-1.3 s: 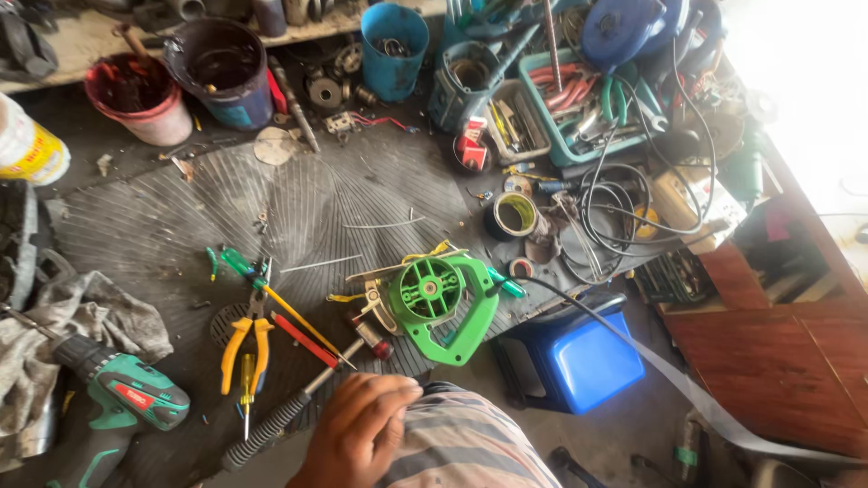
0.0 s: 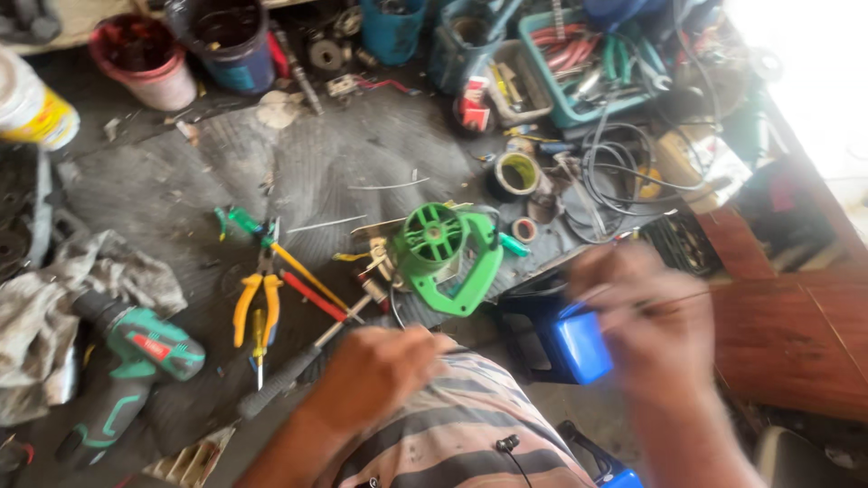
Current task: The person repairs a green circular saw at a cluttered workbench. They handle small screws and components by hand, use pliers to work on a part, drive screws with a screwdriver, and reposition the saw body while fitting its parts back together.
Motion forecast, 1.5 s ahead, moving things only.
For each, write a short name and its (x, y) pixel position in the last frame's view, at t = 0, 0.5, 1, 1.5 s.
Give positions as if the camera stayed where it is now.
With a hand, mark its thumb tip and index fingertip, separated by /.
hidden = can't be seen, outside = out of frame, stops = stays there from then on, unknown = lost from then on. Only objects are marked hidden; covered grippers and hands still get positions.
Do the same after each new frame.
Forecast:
black power cord of the saw: (648, 306) (527, 181) (503, 145) (482, 130)
left hand: (436, 368)/(442, 340) (469, 99)/(480, 68) (550, 191)/(554, 154) (578, 341)/(558, 315)
right hand: (600, 325)/(592, 315) (599, 240)/(593, 240) (533, 218)/(519, 225) (583, 192)/(587, 183)

